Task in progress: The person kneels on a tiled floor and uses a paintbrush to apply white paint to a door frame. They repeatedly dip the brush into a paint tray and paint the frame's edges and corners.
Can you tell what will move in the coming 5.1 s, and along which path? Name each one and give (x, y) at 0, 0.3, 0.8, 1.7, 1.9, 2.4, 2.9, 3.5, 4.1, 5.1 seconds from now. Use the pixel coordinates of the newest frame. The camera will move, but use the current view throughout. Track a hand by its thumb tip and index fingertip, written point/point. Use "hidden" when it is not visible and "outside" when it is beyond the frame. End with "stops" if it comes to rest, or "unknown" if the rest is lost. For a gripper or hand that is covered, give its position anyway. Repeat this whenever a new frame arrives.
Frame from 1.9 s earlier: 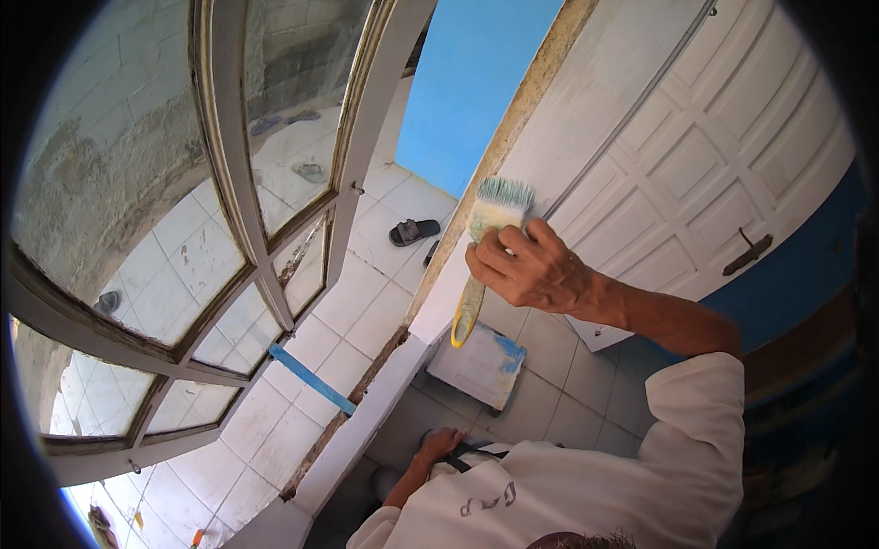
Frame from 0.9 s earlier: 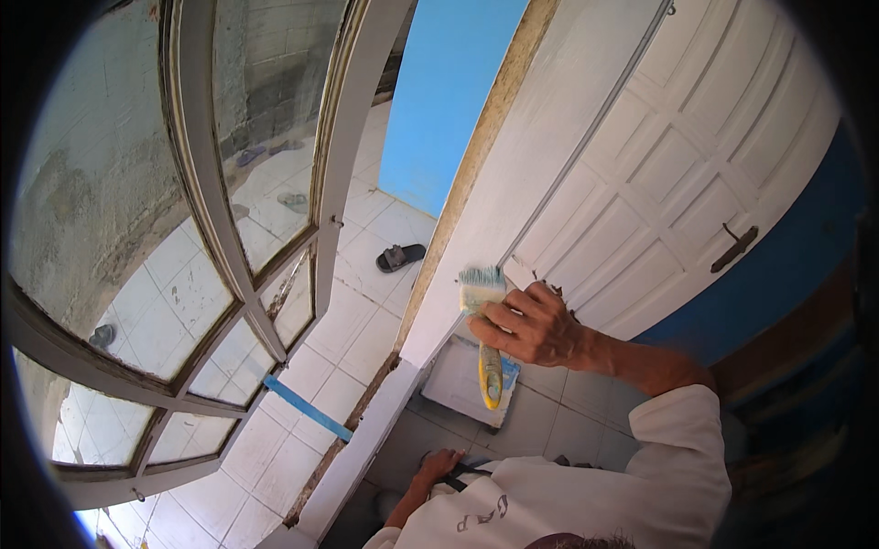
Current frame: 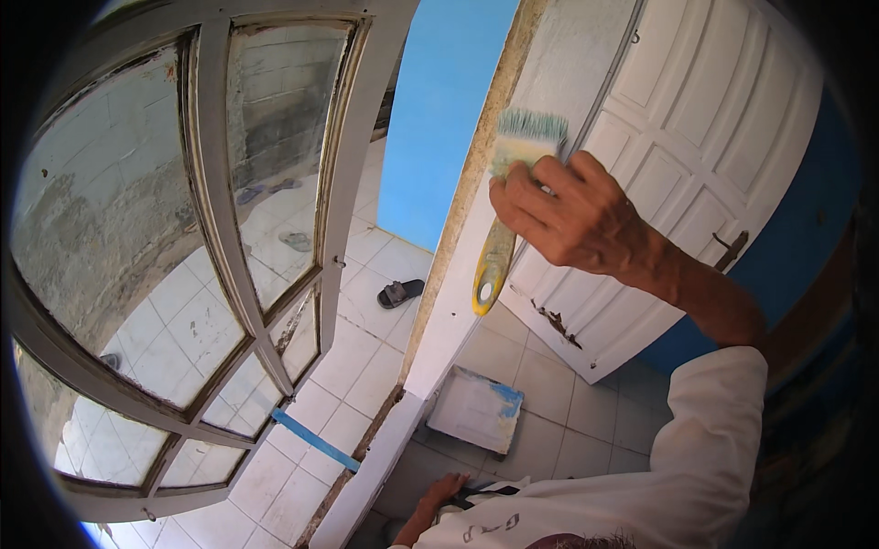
paintbrush with yellow handle: (511, 192) (554, 51) (519, 152) (567, 2) (518, 150) outside (560, 56) outside (596, 153) (599, 185)
right hand: (516, 193)/(522, 186) (549, 74)/(556, 49) (519, 156)/(522, 146) (553, 13)/(570, 4) (517, 156)/(520, 149) outside (560, 63)/(564, 54) outside (592, 146)/(599, 125) (594, 180)/(597, 162)

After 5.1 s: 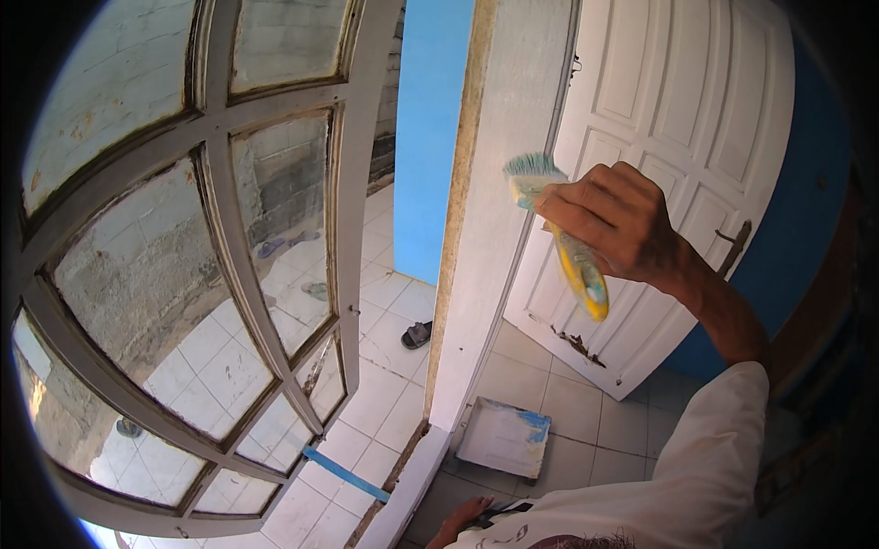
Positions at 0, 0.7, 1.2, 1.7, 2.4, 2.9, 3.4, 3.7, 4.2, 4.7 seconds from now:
paintbrush with yellow handle: (556, 222) (491, 64) (490, 214) (479, 300) (468, 372) (474, 375) (643, 260) (525, 434) (545, 478) (520, 443)
left hand: (492, 499)/(485, 502) (493, 498)/(486, 505) (497, 498)/(489, 506) (496, 499)/(488, 506) (501, 508)/(494, 516) (503, 508)/(496, 515) (506, 502)/(499, 506) (500, 508)/(496, 510) (502, 530)/(492, 528) outside
right hand: (554, 218)/(549, 202) (504, 51)/(509, 36) (488, 211)/(497, 199) (495, 59)/(499, 37) (470, 376)/(469, 372) (479, 374)/(469, 365) (636, 296)/(643, 280) (527, 430)/(526, 428) (548, 476)/(544, 474) (518, 443)/(515, 439)

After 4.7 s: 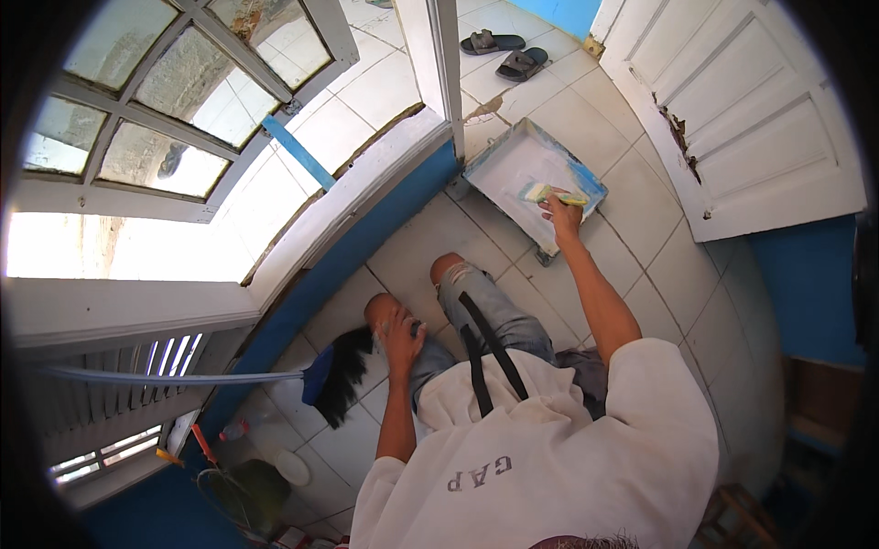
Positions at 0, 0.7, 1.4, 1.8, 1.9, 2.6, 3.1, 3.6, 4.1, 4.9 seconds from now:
paintbrush with yellow handle: (552, 196) (528, 175) (553, 199) (564, 209) (569, 220) (631, 216) (818, 118) hidden hidden hidden
square paint tray: (534, 187) (534, 187) (534, 187) (534, 187) (534, 187) (564, 184) (636, 202) (689, 231) (317, 162) (193, 128)
left hand: (423, 326)/(415, 321) (421, 325)/(415, 324) (434, 292)/(426, 285) (497, 218)/(484, 221) (505, 214)/(487, 220) (518, 199)/(516, 197) (545, 221)/(543, 210) (333, 411)/(369, 303) (136, 265)/(198, 218) (89, 248)/(138, 202)
right hand: (548, 194)/(549, 188) (525, 175)/(527, 173) (549, 204)/(550, 196) (569, 211)/(566, 208) (579, 222)/(571, 219) (654, 233)/(641, 219) unknown

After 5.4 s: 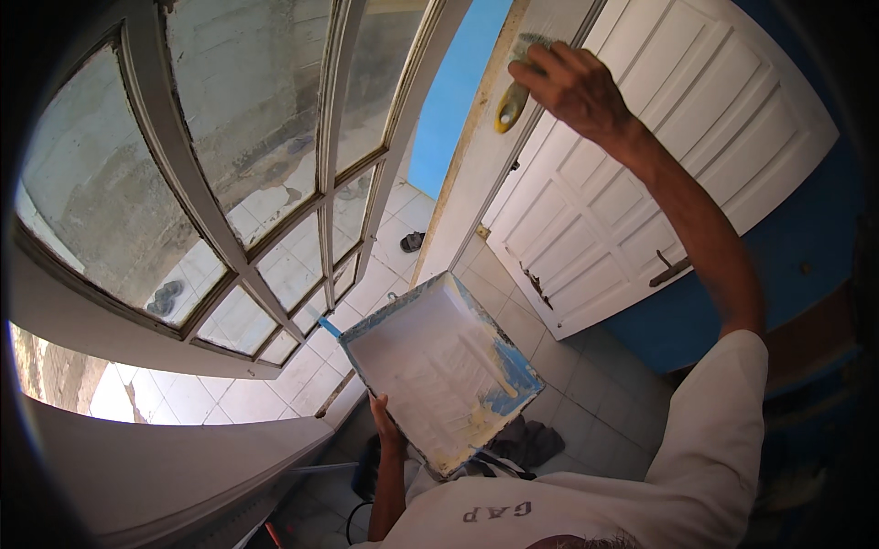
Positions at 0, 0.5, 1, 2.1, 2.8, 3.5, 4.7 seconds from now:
paintbrush with yellow handle: (522, 75) (504, 124) (515, 120) (476, 139) (489, 82) (465, 111) (490, 89)
right hand: (534, 77)/(521, 65) (507, 128)/(501, 115) (520, 126)/(509, 115) (484, 144)/(485, 144) (496, 88)/(492, 80) (478, 115)/(474, 107) (497, 97)/(487, 83)

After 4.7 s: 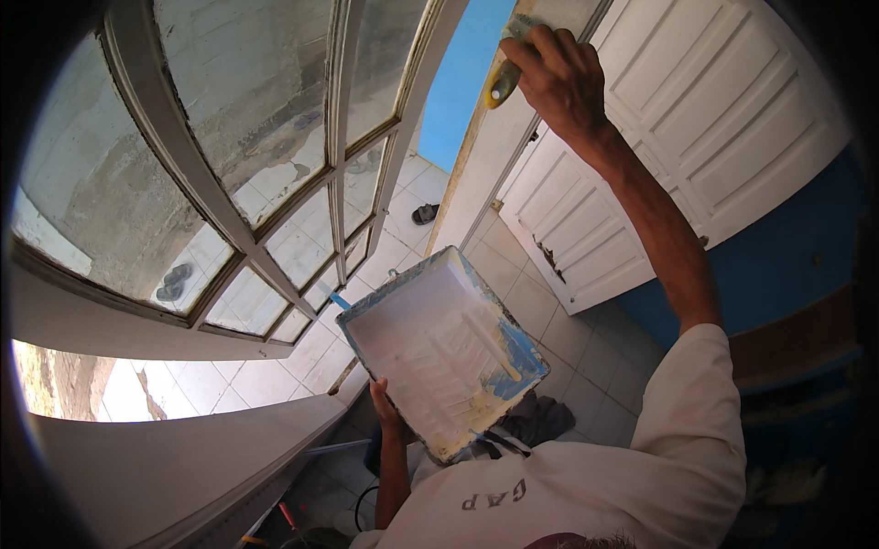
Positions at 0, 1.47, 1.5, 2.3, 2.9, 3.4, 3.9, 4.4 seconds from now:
paintbrush with yellow handle: (511, 58) (527, 14) outside (520, 53) outside (598, 13) (600, 19) (537, 98)
right hand: (519, 65)/(508, 51) (531, 30)/(528, 21) (538, 10)/(536, 2) (527, 46)/(527, 43) outside (588, 21)/(593, 9) (605, 27)/(595, 9) (538, 104)/(534, 92)

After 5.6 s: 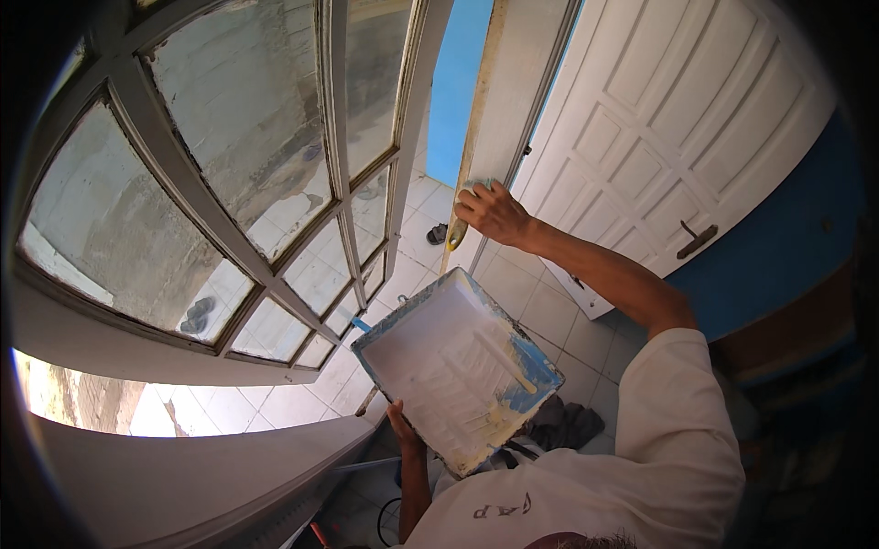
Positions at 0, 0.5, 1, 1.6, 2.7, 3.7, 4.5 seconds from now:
paintbrush with yellow handle: (466, 213) (489, 74) (476, 216) (493, 244) (495, 286) (613, 101) hidden
square paint tray: (457, 371) (457, 370) (456, 373) (458, 368) (459, 366) (461, 354) (469, 346)
left hand: (389, 403)/(411, 395) (390, 403)/(412, 394) (388, 404)/(409, 398) (386, 397)/(408, 390) (389, 393)/(409, 385) (385, 381)/(402, 367) (394, 373)/(414, 358)
right hand: (470, 207)/(468, 206) (495, 85)/(487, 78) (482, 213)/(478, 211) (489, 248)/(483, 237) (488, 292)/(490, 283) (631, 101)/(618, 88) unknown

